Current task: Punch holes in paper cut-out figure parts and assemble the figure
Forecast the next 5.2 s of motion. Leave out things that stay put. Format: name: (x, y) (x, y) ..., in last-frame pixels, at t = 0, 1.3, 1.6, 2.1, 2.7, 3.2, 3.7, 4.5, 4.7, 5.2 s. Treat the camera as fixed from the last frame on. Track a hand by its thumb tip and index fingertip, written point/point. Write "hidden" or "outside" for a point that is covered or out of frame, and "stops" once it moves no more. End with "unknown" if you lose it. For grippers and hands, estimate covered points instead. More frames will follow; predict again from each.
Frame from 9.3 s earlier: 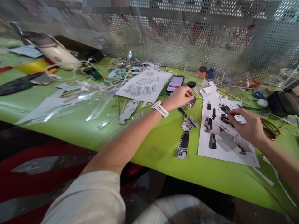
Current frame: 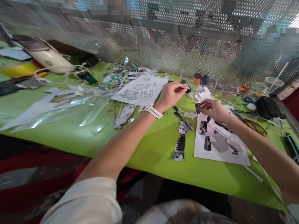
striped black paper thigh piece: (198, 108) (201, 96) (209, 108) (217, 125) (223, 122) (222, 123) (221, 123) (211, 138) stops
black paper lower-leg piece: (186, 87) (195, 95) (207, 112) (213, 113) (216, 132) (215, 134) (215, 135) (208, 122) stops
left hand: (186, 89)/(188, 89) (195, 100)/(197, 101) (210, 116)/(211, 113) (210, 115)/(210, 106) (216, 130)/(214, 129) (215, 132)/(214, 132) (215, 133)/(214, 133) (211, 120)/(207, 120) stops
right hand: (200, 110)/(199, 108) (200, 96)/(199, 97) (209, 109)/(210, 110) (217, 127)/(219, 124) (223, 125)/(224, 128) (221, 129)/(222, 127) (219, 129)/(220, 127) (210, 142)/(211, 138) (217, 132)/(216, 129) (222, 125)/(230, 128)

